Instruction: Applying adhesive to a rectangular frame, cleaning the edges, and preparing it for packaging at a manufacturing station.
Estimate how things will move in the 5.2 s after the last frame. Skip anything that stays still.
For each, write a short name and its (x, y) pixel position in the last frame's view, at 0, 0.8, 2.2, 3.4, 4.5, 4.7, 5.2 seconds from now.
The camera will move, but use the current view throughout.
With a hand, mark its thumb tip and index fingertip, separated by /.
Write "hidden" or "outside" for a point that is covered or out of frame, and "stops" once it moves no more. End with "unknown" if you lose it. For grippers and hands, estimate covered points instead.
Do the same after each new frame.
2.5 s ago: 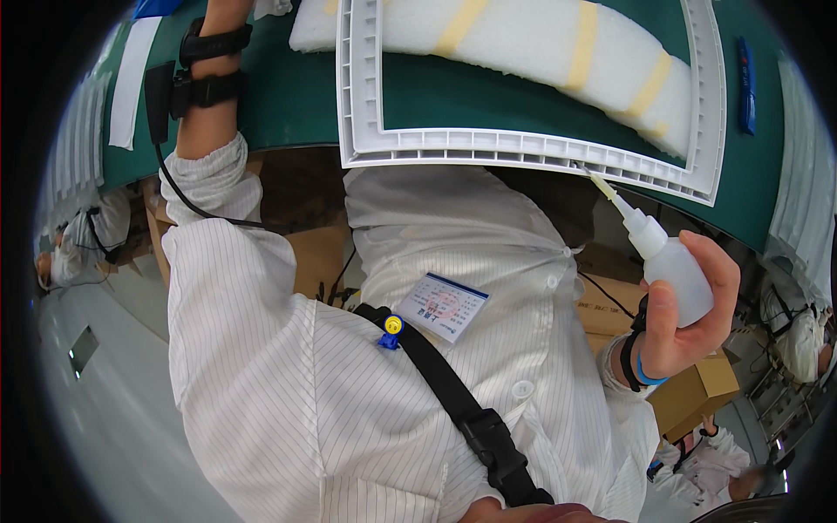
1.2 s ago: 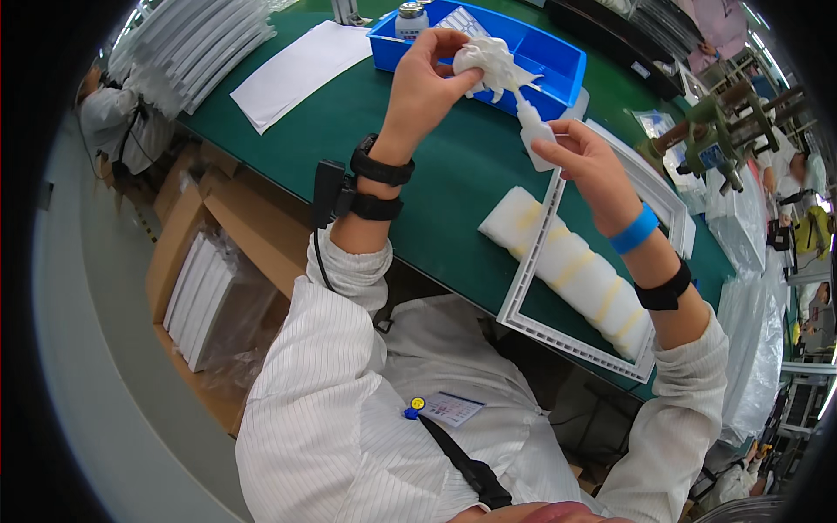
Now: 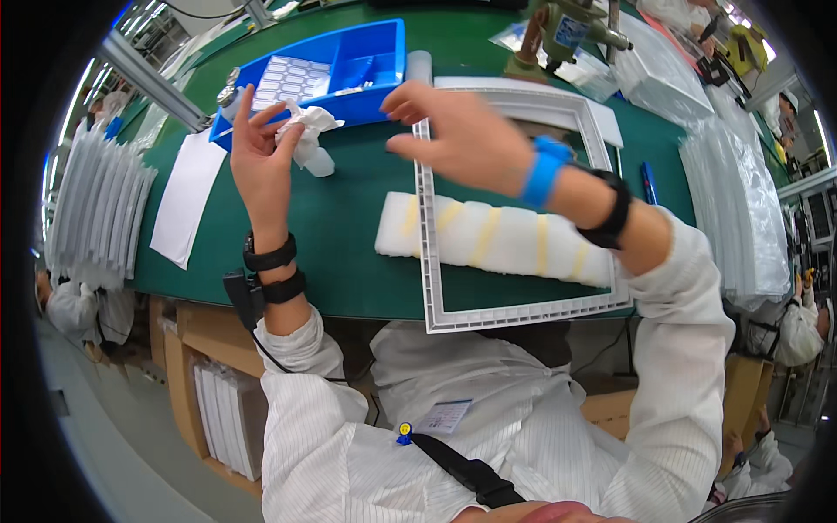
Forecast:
left hand: (301, 121)/(260, 86) (280, 136)/(268, 96) (384, 162)/(383, 177) (399, 164)/(396, 182) (397, 176)/(403, 170) (360, 289)/(372, 288) (291, 413)/(287, 415)
right hand: (398, 142)/(399, 111) (626, 158)/(617, 152) (609, 170)/(590, 191) (600, 177)/(587, 186) (636, 165)/(621, 167) (640, 158)/(625, 160) (636, 153)/(630, 146)

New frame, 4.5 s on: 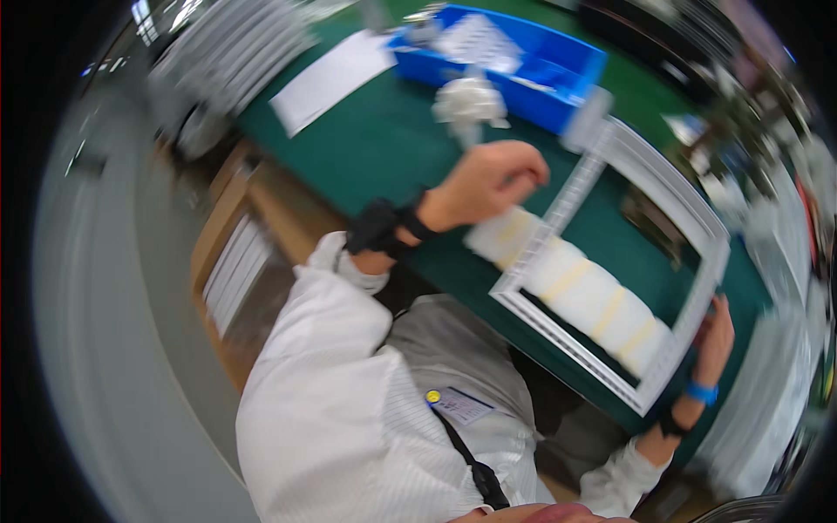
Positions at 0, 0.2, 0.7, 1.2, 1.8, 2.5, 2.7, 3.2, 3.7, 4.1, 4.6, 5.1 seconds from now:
white rectangular plastic frame: (617, 261) (617, 261) (617, 261) (617, 261) (617, 261) (617, 261) (617, 261) (626, 259) (639, 350) (572, 372) (527, 346) (542, 350)
clear plastic bag: hidden hidden (297, 307) (282, 311) (312, 191) (569, 222) (538, 189) (516, 189) (489, 186) (614, 142) (713, 175) (717, 220)
left hand: (529, 180)/(537, 178) (438, 253)/(449, 258) (296, 315)/(291, 314) (277, 287)/(276, 297) (398, 234)/(396, 201) (483, 236)/(462, 145) (453, 235)/(438, 126) (465, 260)/(448, 180) (463, 142)/(481, 75) (695, 168)/(730, 120) (753, 284)/(806, 242) (692, 320)/(753, 266)
right hand: (722, 304)/(709, 297) (729, 300)/(716, 294) (728, 293)/(726, 284) (733, 298)/(729, 289) (719, 362)/(713, 319) (679, 338)/(682, 301) (690, 330)/(689, 293) (703, 268)/(706, 264) (734, 379)/(743, 355) (696, 412)/(727, 376) (641, 367)/(690, 298) (662, 368)/(742, 337)

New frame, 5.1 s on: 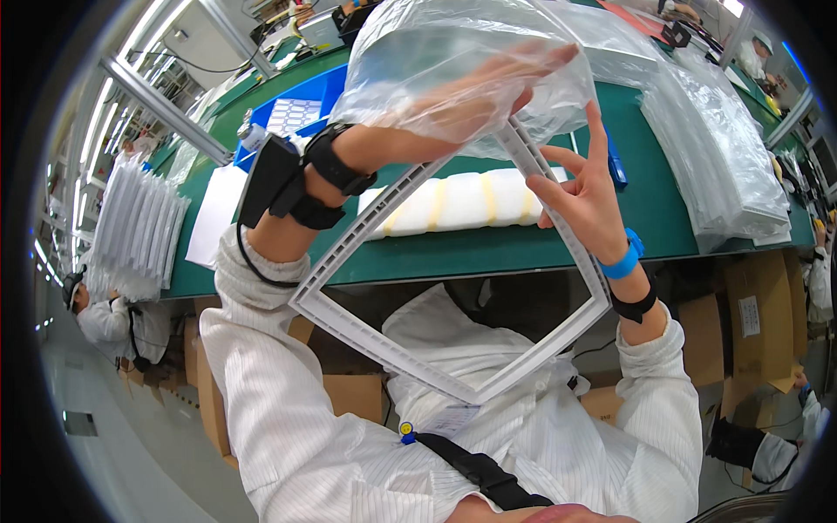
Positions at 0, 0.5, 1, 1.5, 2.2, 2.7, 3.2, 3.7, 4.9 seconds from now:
white rectangular plastic frame: (460, 261) (500, 239) (500, 258) (523, 258) (532, 271) (540, 268) (528, 289) (535, 285) (542, 299)
clear plastic bag: (464, 72) (461, 100) (457, 132) (488, 171) (544, 219) (555, 227) (539, 273) (547, 274) (542, 296)
right hand: (531, 181)/(584, 112) (581, 199)/(601, 141) (606, 199)/(606, 155) (634, 224)/(643, 184) (616, 284)/(623, 268) (666, 253)/(644, 240) (576, 338)/(579, 328) (620, 329)/(617, 299) (619, 323)/(595, 311)

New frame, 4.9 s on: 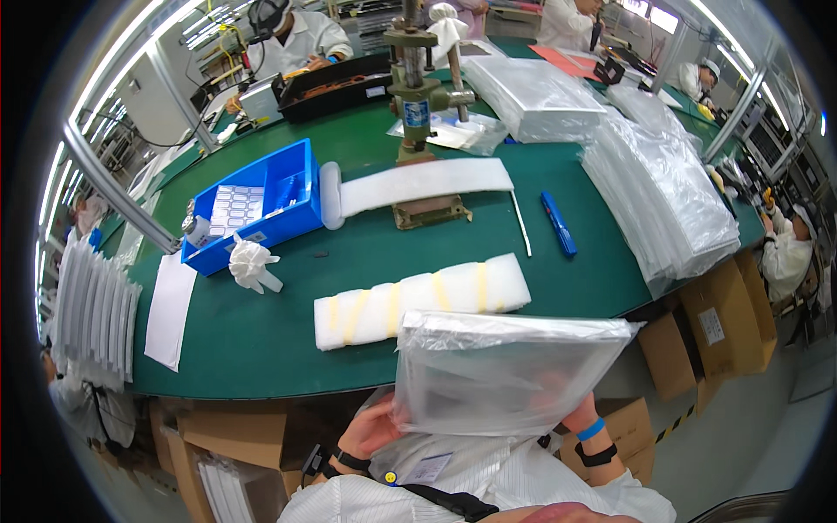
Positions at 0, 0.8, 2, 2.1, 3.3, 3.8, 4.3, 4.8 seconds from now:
white rectangular plastic frame: (504, 373) (503, 358) (700, 179) (694, 176) (675, 197) (632, 182) hidden hidden
clear plastic bag: (504, 373) (503, 358) (700, 179) (694, 176) (675, 197) (632, 182) hidden hidden
left hand: (393, 402)/(412, 394) (406, 431)/(418, 424) (510, 419)/(524, 405) (506, 418)/(519, 405) (470, 393)/(477, 389) (385, 453)/(385, 441) (367, 459)/(366, 449) (369, 489)/(377, 492)
right hand: (582, 377)/(556, 370) (559, 383)/(552, 374) (759, 196)/(754, 203) (755, 190)/(750, 198) (744, 176)/(744, 168) (501, 297)/(472, 261) (527, 273)/(506, 239) (526, 231)/(517, 228)

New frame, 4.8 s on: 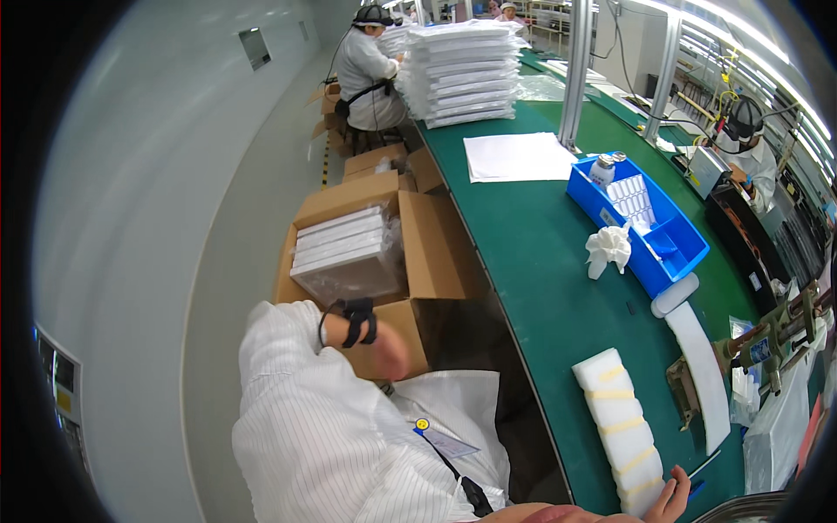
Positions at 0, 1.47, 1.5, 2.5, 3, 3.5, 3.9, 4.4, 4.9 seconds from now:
white rectangular plastic frame: (349, 273) (349, 273) (349, 273) (346, 273) (319, 236) (469, 135) (667, 320) (651, 364) (737, 372)
clear plastic bag: (349, 273) (349, 273) (349, 273) (348, 274) (319, 236) (470, 141) (667, 320) (651, 364) (737, 372)
left hand: (399, 376)/(395, 383) (422, 393)/(421, 394) (426, 391)/(424, 391) (350, 274)/(349, 256) (302, 212)/(298, 201) (402, 103)/(391, 95) (692, 222)/(681, 200) (583, 341)/(580, 306) (650, 330)/(675, 313)
right hand: (675, 479)/(676, 471) (684, 478)/(675, 475) (683, 477)/(674, 474) (689, 481)/(680, 477) (690, 485)/(680, 481) (714, 489)/(721, 477) (719, 501)/(709, 460) (708, 467)/(738, 422) (739, 488)/(769, 469)

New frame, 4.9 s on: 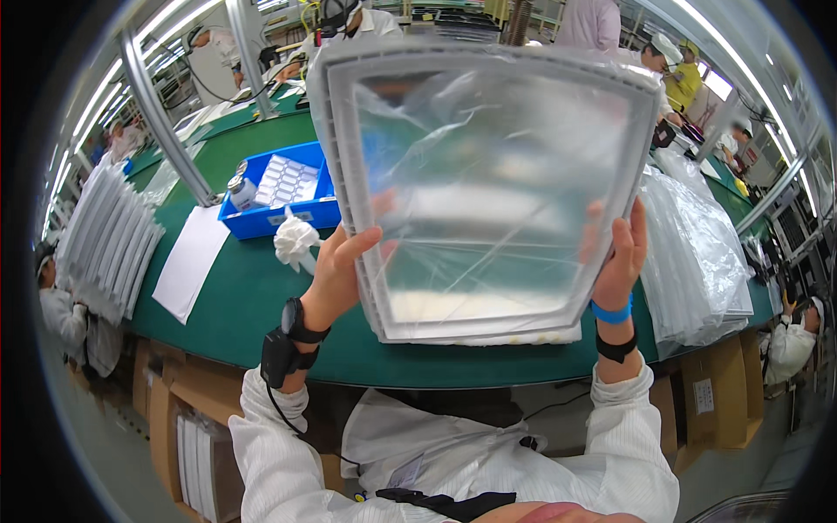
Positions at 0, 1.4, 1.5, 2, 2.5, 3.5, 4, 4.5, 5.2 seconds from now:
white rectangular plastic frame: (484, 196) (521, 197) (514, 199) (515, 197) (521, 197) (523, 187) (491, 320) (478, 286) (479, 289)
clear plastic bag: (484, 196) (521, 204) (512, 221) (513, 225) (519, 230) (510, 263) (488, 362) (479, 329) (478, 347)
left hand: (389, 254)/(384, 227) (413, 291)/(412, 241) (413, 293)/(419, 258) (404, 292)/(413, 266) (401, 282)/(409, 260) (398, 262)/(403, 233) (401, 353)/(401, 324) (408, 306)/(393, 271) (398, 384)/(398, 361)
right hand: (618, 227)/(623, 185) (604, 268)/(620, 248) (598, 274)/(617, 250) (600, 285)/(618, 255) (599, 288)/(609, 260) (597, 301)/(596, 275) (587, 331)/(571, 327) (563, 295)/(568, 279) (568, 378)/(579, 329)

